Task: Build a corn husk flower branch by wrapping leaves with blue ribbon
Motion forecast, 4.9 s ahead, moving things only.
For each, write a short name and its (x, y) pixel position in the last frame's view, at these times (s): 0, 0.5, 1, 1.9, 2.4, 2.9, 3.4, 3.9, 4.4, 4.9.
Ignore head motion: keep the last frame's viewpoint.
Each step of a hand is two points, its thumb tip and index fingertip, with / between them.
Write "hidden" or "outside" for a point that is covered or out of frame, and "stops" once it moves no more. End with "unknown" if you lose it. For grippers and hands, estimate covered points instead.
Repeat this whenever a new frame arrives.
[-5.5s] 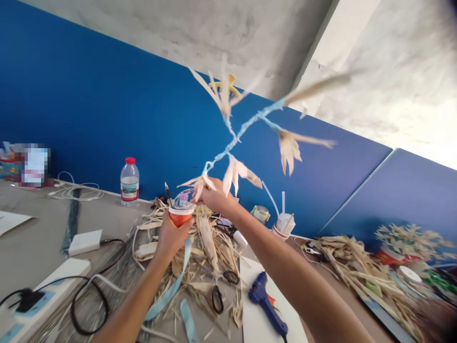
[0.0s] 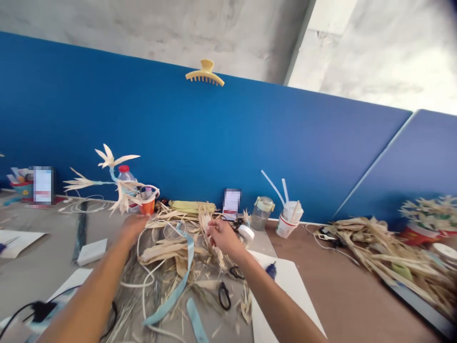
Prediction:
long light blue ribbon: (179, 281) (179, 281) (191, 255) (227, 274) (236, 324) outside outside outside stops
bundle of dried corn husks: (163, 251) (163, 251) (163, 251) (163, 251) (163, 251) (163, 251) (163, 251) (163, 251) (158, 238) (203, 247)
left hand: (153, 213)/(150, 219) (187, 260)/(184, 276) (192, 264)/(189, 248) outside (204, 268)/(203, 276) unknown
right hand: (209, 230)/(207, 228) (212, 258)/(211, 257) (211, 265)/(211, 260) (229, 256)/(230, 250) (242, 253)/(240, 249) (240, 257)/(245, 243) (224, 265)/(220, 255) (199, 253)/(195, 247) (166, 234)/(164, 234) (217, 239)/(218, 242)

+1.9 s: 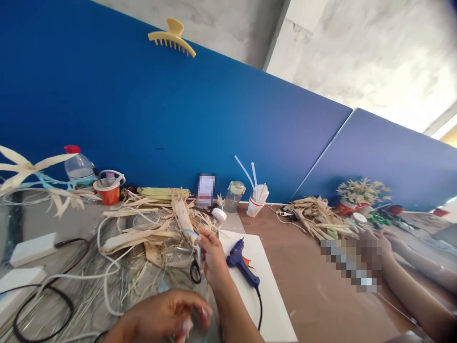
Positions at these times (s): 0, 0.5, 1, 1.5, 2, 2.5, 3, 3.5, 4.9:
long light blue ribbon: (197, 252) (202, 291) (198, 312) (184, 329) (176, 329) stops
bundle of dried corn husks: (137, 238) (137, 238) (137, 238) (137, 238) (137, 238) (124, 226) (173, 229) (181, 231) (150, 243)
left hand: (192, 319)/(208, 317) (173, 249)/(174, 257) unknown
right hand: (199, 236)/(202, 231) (211, 232)/(210, 229) (211, 236)/(216, 224) (195, 245)/(191, 236) (170, 236)/(165, 232) (132, 221)/(130, 222) (186, 219)/(187, 223) (196, 232)/(194, 233) (169, 271)/(167, 277)

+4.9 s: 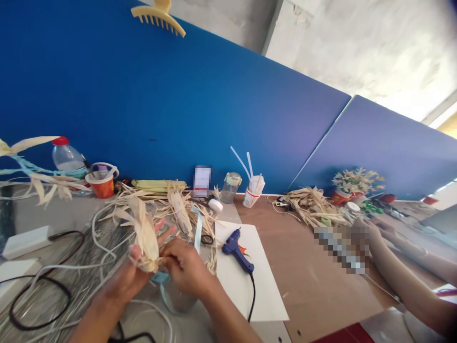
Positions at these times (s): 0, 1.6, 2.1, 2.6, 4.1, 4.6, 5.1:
bundle of dried corn husks: (144, 233) (121, 222) (136, 225) (124, 230) (120, 233) stops
broad pale corn husk leaf: hidden hidden hidden (178, 229) (177, 213) (162, 225) (164, 235)
long narrow corn husk strip: hidden hidden hidden hidden (103, 317) (144, 267) (174, 258)
right hand: (164, 260)/(161, 265) (157, 265)/(161, 256) (177, 253)/(169, 249) (177, 257)/(164, 253) (177, 255)/(175, 231) (175, 249)/(170, 240) (196, 234)/(196, 227)

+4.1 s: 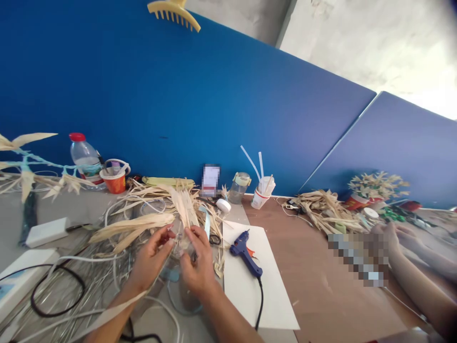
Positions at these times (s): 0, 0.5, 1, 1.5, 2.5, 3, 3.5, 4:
broad pale corn husk leaf: (186, 212) (170, 223) (173, 232) (165, 230) (193, 224) (191, 226) (190, 226) (175, 234)
long narrow corn husk strip: (114, 311) (154, 264) (183, 257) (221, 263) (192, 278) stops
left hand: (173, 240)/(173, 227) (174, 238)/(173, 239) (174, 238)/(174, 241) (168, 235)/(168, 243) (169, 235)/(163, 251) (169, 238)/(170, 233) (178, 242)/(179, 236) (177, 240)/(176, 242)
right hand: (186, 254)/(184, 230) (183, 247)/(179, 238) (204, 234)/(205, 226) (241, 222)/(243, 216) (193, 237)/(195, 242) (190, 239)/(192, 246) (189, 240)/(190, 247) (183, 246)/(181, 247)

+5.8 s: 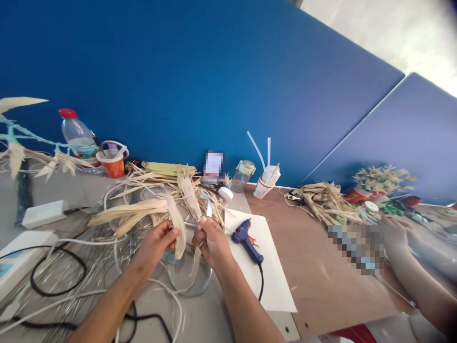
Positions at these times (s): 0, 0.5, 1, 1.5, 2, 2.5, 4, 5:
broad pale corn husk leaf: (177, 227) (180, 227) (187, 230) (183, 229) (189, 228) (194, 224) (194, 226) (179, 201)
left hand: (180, 229)/(177, 235) (186, 232)/(181, 236) (183, 231)/(179, 234) (176, 226)/(175, 228) (177, 224)/(174, 228) (179, 227)/(173, 239) (183, 232)/(180, 239) (158, 215)/(160, 219)
right hand: (203, 217)/(202, 228) (184, 229)/(185, 224) (192, 226)/(195, 228) (192, 225)/(194, 231) (190, 228)/(193, 229) (193, 227)/(194, 226) (195, 225)/(196, 225) (208, 220)/(203, 217)

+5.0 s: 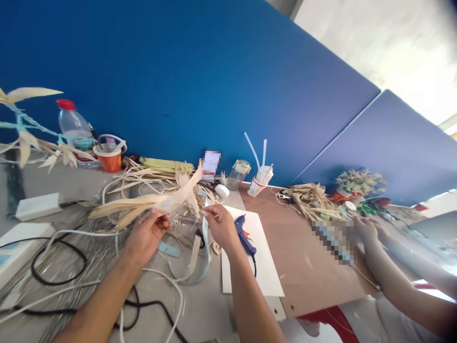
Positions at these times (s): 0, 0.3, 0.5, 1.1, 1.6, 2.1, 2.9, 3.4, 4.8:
broad pale corn husk leaf: (180, 195) (173, 193) (173, 194) (188, 211) (186, 219) (186, 222) (182, 214) (179, 207) (179, 207)
left hand: (160, 208)/(161, 212) (161, 211)/(159, 214) (163, 212)/(161, 214) (180, 224)/(171, 199) (186, 224)/(186, 217) (180, 221)/(179, 217) (183, 223)/(183, 229) (167, 212)/(163, 227) (171, 216)/(172, 224)
right hand: (207, 213)/(203, 211) (202, 255)/(185, 250) (201, 258)/(193, 254) (193, 215)/(195, 219) (187, 219)/(189, 222) (192, 219)/(194, 224) (186, 227)/(190, 231) (203, 216)/(206, 220) (205, 214)/(207, 219)

